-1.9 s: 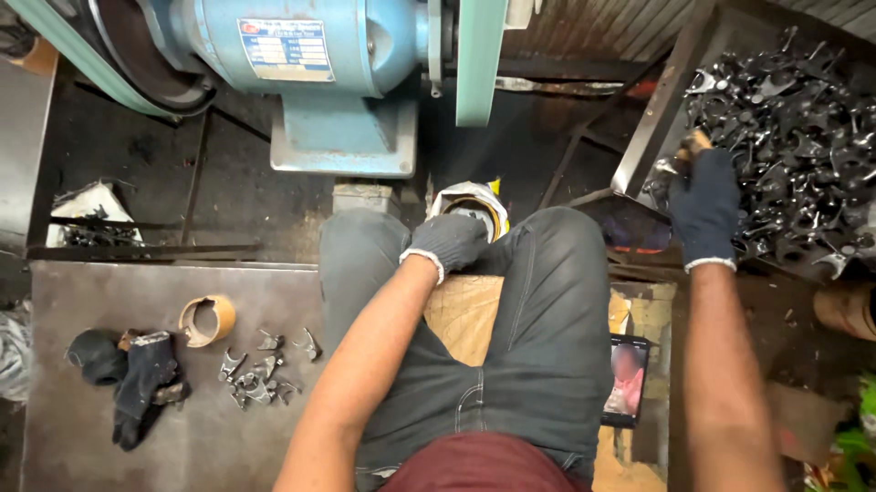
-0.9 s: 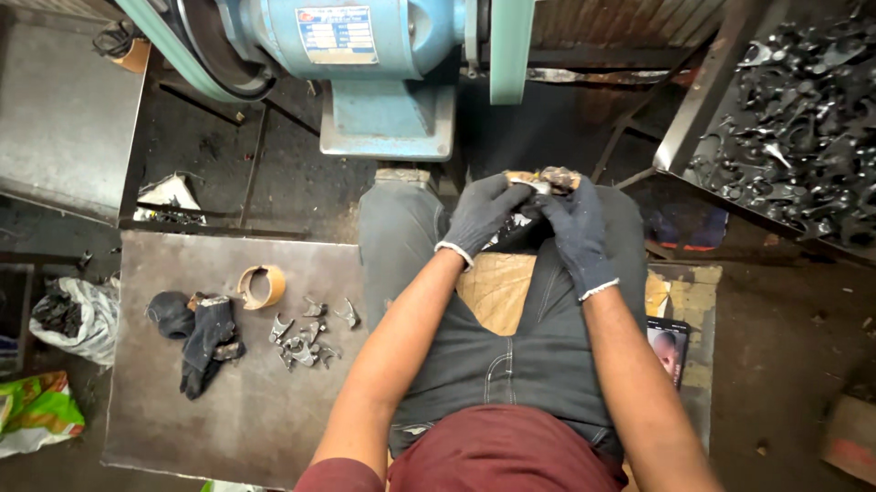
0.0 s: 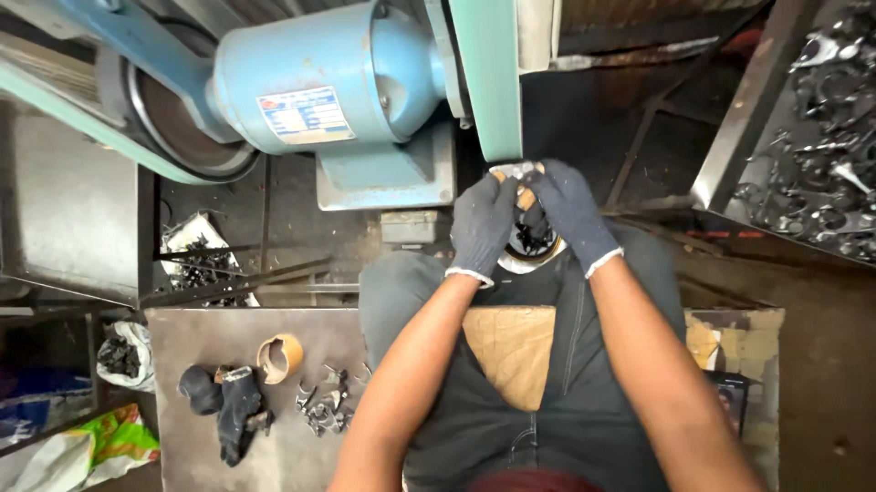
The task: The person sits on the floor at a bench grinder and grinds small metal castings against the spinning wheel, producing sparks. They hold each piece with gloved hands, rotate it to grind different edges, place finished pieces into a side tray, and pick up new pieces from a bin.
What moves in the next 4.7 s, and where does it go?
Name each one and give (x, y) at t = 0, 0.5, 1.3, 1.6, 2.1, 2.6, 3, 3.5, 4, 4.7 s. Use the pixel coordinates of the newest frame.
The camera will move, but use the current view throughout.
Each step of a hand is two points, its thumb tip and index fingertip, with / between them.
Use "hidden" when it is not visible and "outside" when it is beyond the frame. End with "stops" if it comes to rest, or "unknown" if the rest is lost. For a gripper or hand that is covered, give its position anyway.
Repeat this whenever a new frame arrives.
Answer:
small forked metal casting: (517, 171) (542, 167) (549, 219) (558, 224) hidden hidden hidden hidden hidden hidden
small forked metal casting: hidden hidden hidden hidden hidden (743, 174) (563, 242) (562, 245) (557, 233) (516, 175)
left hand: (512, 183)/(505, 193) (536, 179)/(535, 178) (542, 234)/(539, 217) (547, 240)/(544, 224) (546, 269)/(534, 257) (584, 271)/(569, 256) (557, 253)/(553, 238) (534, 244)/(534, 220) (549, 243)/(544, 235) (512, 183)/(502, 192)
right hand: (532, 177)/(530, 180) (560, 175)/(562, 175) (566, 234)/(581, 229) (570, 237)/(588, 234) (708, 196)/(730, 183) (762, 162)/(795, 133) (577, 245)/(585, 206) (578, 244)/(595, 205) (568, 243)/(585, 217) (531, 181)/(531, 176)

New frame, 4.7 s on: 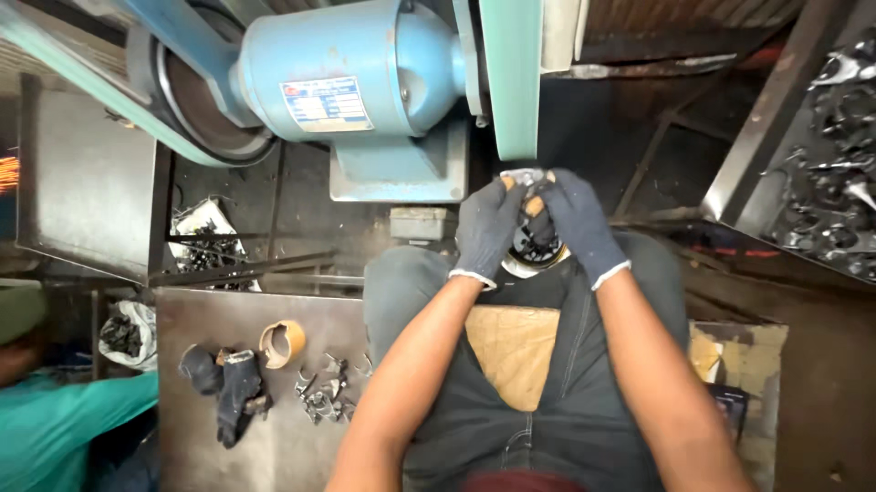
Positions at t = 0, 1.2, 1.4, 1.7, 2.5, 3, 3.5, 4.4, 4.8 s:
small forked metal casting: hidden hidden hidden hidden (557, 231) (563, 245) (547, 231) (545, 226) (521, 188)
left hand: (523, 185)/(512, 194) (575, 245)/(566, 236) (581, 253)/(560, 257) (562, 220)/(547, 216) (555, 249)/(554, 213) (556, 259)/(557, 215) (552, 251)/(551, 207) (534, 235)/(527, 235) (518, 197)/(507, 206)
right hand: (542, 185)/(542, 180) (808, 195)/(841, 189) (816, 195)/(838, 179) unknown

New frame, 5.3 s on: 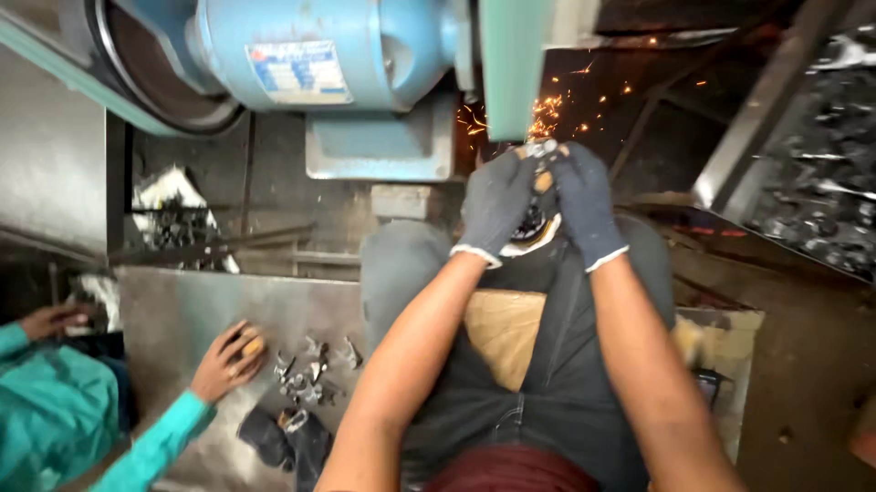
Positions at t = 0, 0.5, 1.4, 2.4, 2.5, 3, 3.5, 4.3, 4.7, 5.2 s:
small forked metal casting: (541, 149) (543, 193) hidden hidden hidden hidden hidden hidden hidden hidden
small forked metal casting: hidden hidden hidden (556, 215) (559, 215) (566, 227) (573, 232) (522, 156) (524, 152) (545, 201)
left hand: (531, 158)/(523, 169) (534, 203)/(538, 182) (561, 238)/(549, 239) (545, 235)/(547, 202) (547, 234)/(551, 209) (554, 251)/(561, 205) (555, 246)/(557, 254) (508, 164)/(522, 166) (507, 155)/(515, 161) (529, 207)/(543, 202)
right hand: (554, 158)/(548, 153) (559, 205)/(564, 196) (790, 149)/(831, 130) (555, 233)/(570, 192) (555, 237)/(568, 193) (561, 253)/(563, 207) (561, 255)/(559, 215) (523, 168)/(508, 154) (524, 163)/(511, 152) (533, 223)/(532, 178)

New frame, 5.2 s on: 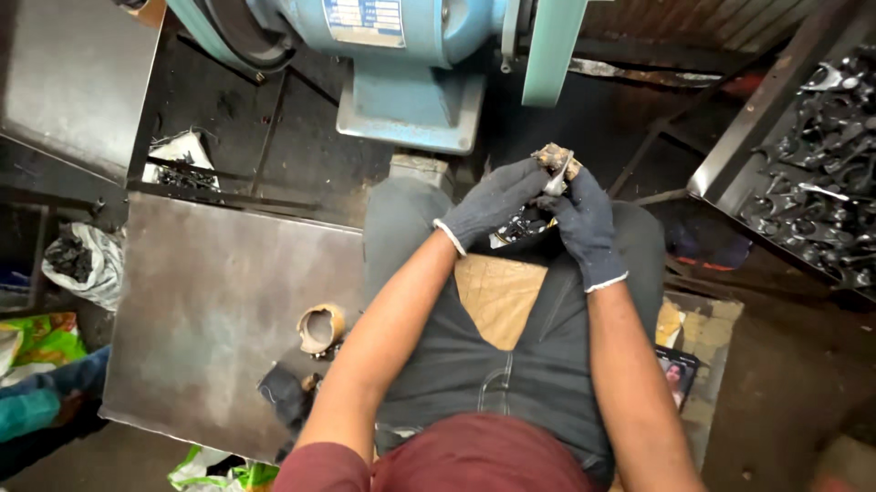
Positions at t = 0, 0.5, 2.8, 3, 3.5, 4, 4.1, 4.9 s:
small forked metal casting: (558, 176) (563, 196) hidden hidden hidden hidden hidden hidden
small forked metal casting: hidden hidden (549, 185) (544, 200) (549, 217) (551, 219) stops
left hand: (544, 178)/(556, 180) (558, 214)/(565, 196) (554, 202)/(566, 195) (543, 195)/(543, 209) (534, 224)/(543, 214) (538, 218)/(547, 209) (542, 225)/(555, 212) (548, 213)/(555, 218)
right hand: (544, 196)/(549, 155) (544, 210)/(561, 168) (553, 208)/(560, 189) (542, 219)/(554, 191) (531, 242)/(534, 199) (535, 243)/(537, 202) (531, 241)/(542, 199) (543, 247)/(539, 202)

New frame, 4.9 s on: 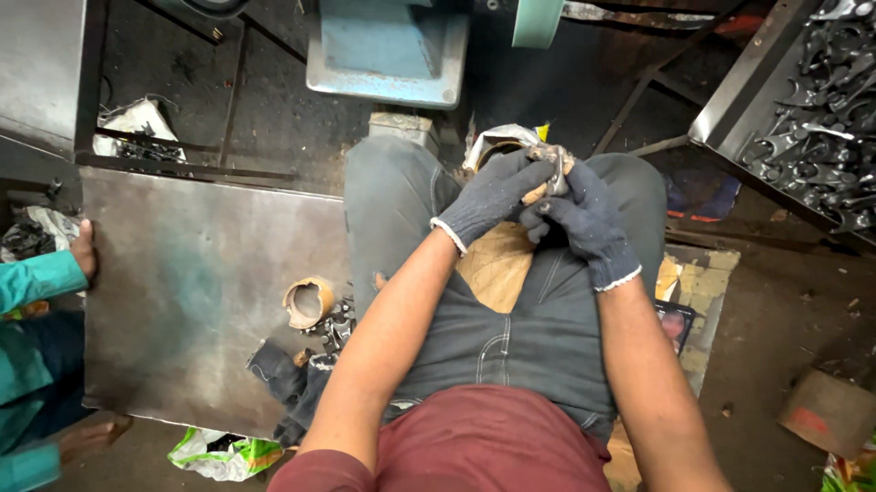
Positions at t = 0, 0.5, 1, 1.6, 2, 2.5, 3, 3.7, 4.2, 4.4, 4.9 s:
small forked metal casting: (557, 172) (542, 110) (530, 87) (535, 92) (534, 82) (547, 89) (556, 134) hidden hidden hidden hidden
left hand: (548, 168)/(555, 174) (519, 123)/(528, 142) (513, 93)/(516, 112) (519, 86)/(524, 105) (516, 80)/(513, 100) (531, 84)/(535, 94) (544, 129)/(552, 113) (532, 173)/(520, 166) (558, 182)/(543, 168) (554, 163)/(556, 138) (540, 144)/(542, 135)
right hand: (544, 206)/(538, 157) (537, 127)/(522, 110) (528, 97)/(517, 84) (530, 112)/(521, 89) (531, 92)/(518, 82) (534, 110)/(529, 79) (536, 161)/(545, 108) (716, 146)/(752, 140) unknown

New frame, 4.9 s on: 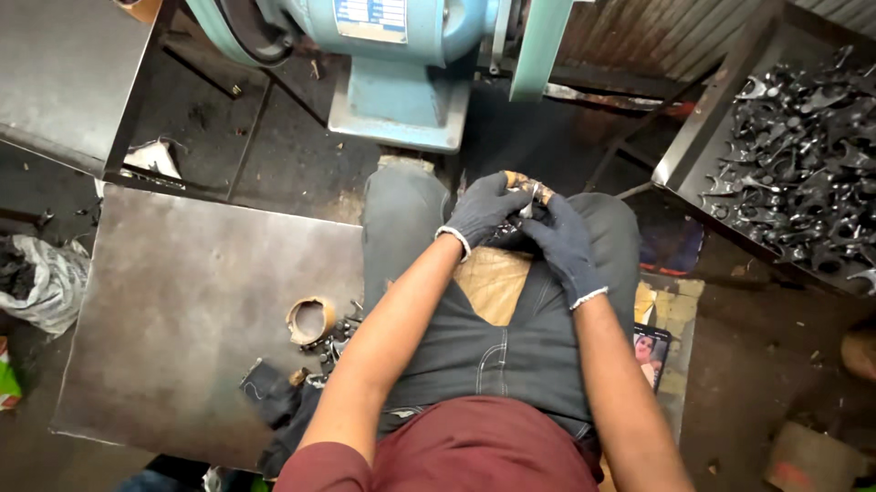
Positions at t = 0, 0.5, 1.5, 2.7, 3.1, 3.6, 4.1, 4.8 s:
small forked metal casting: (528, 201) (532, 201) (526, 138) (546, 168) (550, 192) (556, 189) (558, 193) (566, 201)
left hand: (531, 190)/(532, 185) (539, 220)/(540, 191) (513, 135)/(518, 151) (530, 165)/(533, 156) (529, 206)/(543, 187) (535, 206)/(544, 188) (548, 190)/(545, 192) (555, 199)/(554, 189)
right hand: (524, 221)/(528, 189) (520, 219)/(528, 179) (521, 149)/(511, 135) (527, 191)/(533, 148) (530, 214)/(541, 168) (534, 214)/(546, 166) (544, 220)/(543, 175) (575, 230)/(542, 188)

